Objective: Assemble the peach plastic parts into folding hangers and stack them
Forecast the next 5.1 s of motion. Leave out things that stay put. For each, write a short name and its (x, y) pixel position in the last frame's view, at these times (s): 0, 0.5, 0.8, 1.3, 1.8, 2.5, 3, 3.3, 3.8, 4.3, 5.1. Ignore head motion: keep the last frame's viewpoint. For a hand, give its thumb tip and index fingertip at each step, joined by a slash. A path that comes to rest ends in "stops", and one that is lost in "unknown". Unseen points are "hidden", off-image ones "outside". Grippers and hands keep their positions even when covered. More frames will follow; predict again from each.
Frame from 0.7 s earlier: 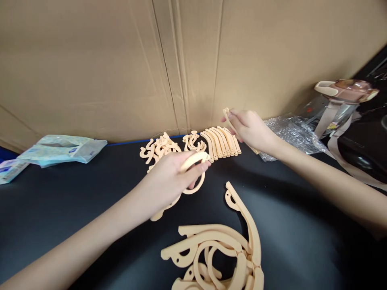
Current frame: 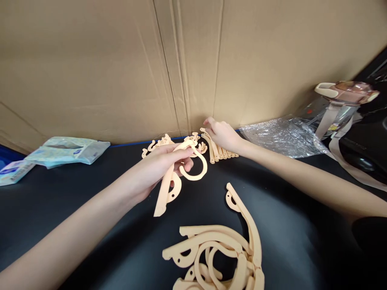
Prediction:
peach folding hanger: (177, 171) (178, 167) (197, 165) (199, 158) (207, 131) (217, 159) (245, 135) (242, 126) (202, 125) (200, 156) (249, 129)
peach hanger hook: (196, 166) (197, 160) (208, 152) (204, 149) (199, 146) (203, 169) (190, 140) (194, 145) hidden hidden (193, 146)
notched peach hanger end piece: hidden hidden hidden hidden hidden hidden (254, 128) (253, 119) (193, 148) (194, 176) (173, 162)
left hand: (199, 149)/(186, 166) (191, 142)/(194, 151) (197, 145)/(203, 149) (196, 140)/(201, 140) (197, 138)/(199, 146) (205, 153)/(207, 160) (194, 130)/(192, 134) (196, 137)/(189, 137) (193, 127)/(192, 141) (201, 145)/(200, 163) (179, 141)/(174, 157)
right hand: (207, 129)/(205, 125) (205, 137)/(207, 145) (199, 141)/(206, 159) (195, 149)/(189, 160) (211, 126)/(206, 131) (217, 144)/(212, 148) (229, 108)/(227, 118) (235, 103)/(234, 107) (222, 121)/(226, 117) (214, 146)/(209, 143) (232, 105)/(231, 121)

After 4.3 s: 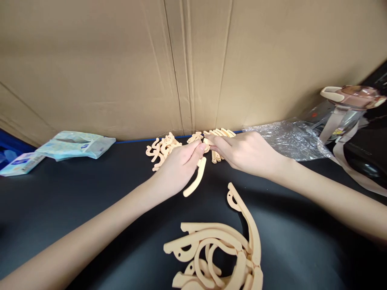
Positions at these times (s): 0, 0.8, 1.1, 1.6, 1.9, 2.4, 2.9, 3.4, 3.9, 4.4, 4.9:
peach folding hanger: (204, 153) (253, 129) (246, 131) (242, 136) (237, 141) (238, 141) (238, 141) (238, 141) (238, 141) hidden hidden
peach folding hanger: (255, 238) (255, 238) (255, 238) (255, 238) (255, 238) (255, 238) (255, 238) (255, 238) (253, 236) (264, 180) (249, 165)
notched peach hanger end piece: (197, 173) (177, 158) (162, 145) (158, 147) (159, 147) (157, 148) hidden hidden hidden hidden hidden
notched peach hanger end piece: hidden hidden hidden hidden hidden hidden hidden hidden hidden (256, 141) (196, 159)
peach hanger hook: hidden hidden hidden hidden hidden hidden hidden hidden hidden (240, 194) (234, 178)
left hand: (206, 143)/(204, 161) (183, 138)/(178, 154) (170, 130)/(164, 138) (159, 142)/(153, 147) (162, 145)/(158, 145) (156, 146)/(153, 143) (184, 169)/(162, 136) (181, 160)/(166, 140) (188, 162)/(180, 137) (216, 202)/(221, 186) (196, 135)/(200, 151)
right hand: (218, 145)/(212, 142) (237, 105)/(235, 121) (241, 115)/(241, 119) (247, 144)/(241, 145) (243, 146)/(235, 143) (242, 148)/(234, 147) (243, 150)/(234, 147) (244, 180)/(230, 186) (233, 192)/(246, 197) (250, 117)/(249, 131) (207, 135)/(209, 132)

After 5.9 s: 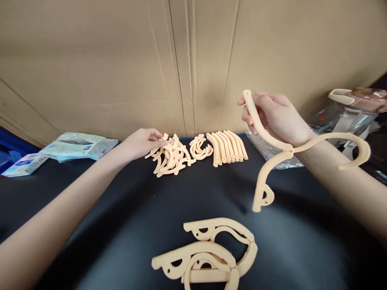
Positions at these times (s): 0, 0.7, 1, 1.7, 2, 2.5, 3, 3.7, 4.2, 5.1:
peach folding hanger: (290, 151) (202, 153) (199, 160) (178, 177) (183, 182) (199, 157) (209, 132) (236, 163) (264, 163) (210, 163)
curved peach hanger arm: (261, 129) (226, 132) (223, 153) (247, 141) (242, 144) (241, 144) (245, 149) (245, 149) (245, 149) hidden
peach hanger hook: (345, 147) (214, 173) (209, 180) (185, 182) (186, 183) (186, 161) (196, 146) (202, 169) (197, 137) hidden
notched peach hanger end piece: hidden hidden hidden hidden hidden hidden hidden (275, 202) (281, 191) (209, 177)
right hand: (248, 94)/(241, 105) (225, 133)/(221, 123) (222, 154)/(215, 158) (238, 128)/(241, 138) (235, 129)/(241, 139) (231, 127)/(237, 134) (218, 132)/(220, 139) (224, 144)/(219, 148) (243, 110)/(239, 116) (220, 148)/(219, 151)

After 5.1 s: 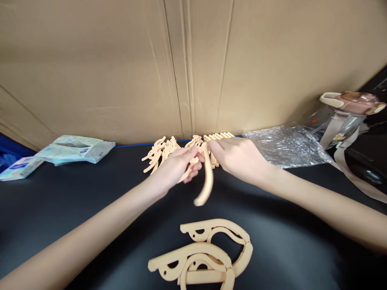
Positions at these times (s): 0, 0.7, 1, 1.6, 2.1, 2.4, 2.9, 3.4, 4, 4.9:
peach folding hanger: (206, 165) (205, 152) (207, 151) (223, 142) (224, 146) (223, 144) (223, 144) (219, 147) (229, 124) (233, 144)
peach folding hanger: (232, 239) (232, 239) (232, 239) (232, 239) (232, 239) (232, 237) (234, 223) (236, 227) (236, 226) (234, 218)
notched peach hanger end piece: (206, 179) (201, 164) (200, 163) (159, 151) hidden hidden hidden hidden hidden hidden
peach hanger hook: hidden hidden hidden hidden hidden hidden (217, 221) (222, 220) (221, 220) (221, 212)
left hand: (198, 146)/(201, 159) (206, 141)/(213, 155) (207, 139)/(214, 156) (165, 140)/(160, 140) (196, 195)/(191, 189) (193, 218)/(192, 218) (205, 194)/(203, 195) (207, 197)/(204, 198) (207, 197)/(204, 199) (209, 187)/(205, 185)
right hand: (216, 150)/(216, 153) (220, 146)/(216, 149) (217, 146)/(215, 151) (214, 132)/(220, 141) (213, 135)/(220, 138) (209, 171)/(212, 170) (216, 197)/(219, 198) (213, 141)/(222, 142) (224, 129)/(220, 119) (213, 173)/(210, 168)

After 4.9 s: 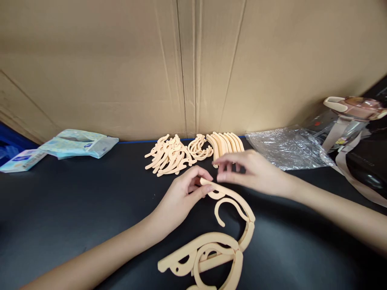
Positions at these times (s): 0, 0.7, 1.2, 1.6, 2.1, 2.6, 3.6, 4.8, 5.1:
peach folding hanger: (240, 216) (249, 184) (263, 193) (257, 197) (282, 171) (200, 150) (195, 163) (194, 211) (207, 166)
notched peach hanger end piece: hidden (229, 153) (214, 172) (212, 180) (170, 149) hidden hidden hidden hidden
curved peach hanger arm: hidden hidden hidden hidden (247, 153) (229, 124) (243, 130) (239, 145) (242, 140)
peach hanger hook: (226, 209) (222, 201) (246, 213) (241, 201) (326, 155) (198, 162) (202, 167) (195, 166) (193, 165)
left hand: (215, 184)/(210, 183) (235, 176)/(234, 167) (216, 154)/(218, 172) (212, 159)/(206, 182) (182, 141)/(175, 144) (204, 149)/(201, 159) (211, 174)/(197, 167) (200, 184)/(196, 190) (198, 152)/(193, 161)
right hand: (219, 171)/(215, 166) (231, 141)/(229, 150) (217, 144)/(218, 153) (228, 155)/(215, 151) (229, 129)/(225, 135) (239, 124)/(248, 119) (239, 126)/(237, 134) (226, 128)/(226, 135) (200, 152)/(209, 162)

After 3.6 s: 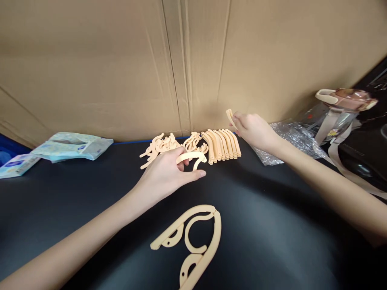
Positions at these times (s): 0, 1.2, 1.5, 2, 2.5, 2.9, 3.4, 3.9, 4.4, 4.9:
peach folding hanger: (187, 161) (187, 207) (197, 163) (201, 148) (252, 165) (202, 133) (200, 146) (245, 122) (234, 143) (232, 143)
curved peach hanger arm: (236, 126) (233, 141) (232, 136) hidden hidden hidden hidden hidden hidden hidden
peach hanger hook: (197, 164) (189, 164) (187, 163) (187, 163) (193, 139) (193, 141) (193, 144) stops
notched peach hanger end piece: hidden hidden hidden hidden (271, 193) (183, 153) (189, 161) (160, 138) (137, 160) (137, 160)
left hand: (204, 171)/(190, 164) (194, 181)/(191, 188) (190, 150)/(186, 159) (193, 145)/(188, 158) (198, 133)/(194, 134) (191, 126)/(198, 140) (202, 136)/(199, 141) (175, 128)/(172, 130) (180, 217)/(177, 208) (168, 232)/(174, 235)
right hand: (231, 122)/(230, 130) (219, 126)/(220, 132) (191, 150)/(202, 160) (212, 136)/(202, 138) (230, 107)/(228, 113) (235, 108)/(235, 106) (217, 144)/(210, 143) (233, 104)/(233, 109) (234, 145)/(231, 147) (232, 149)/(228, 151)

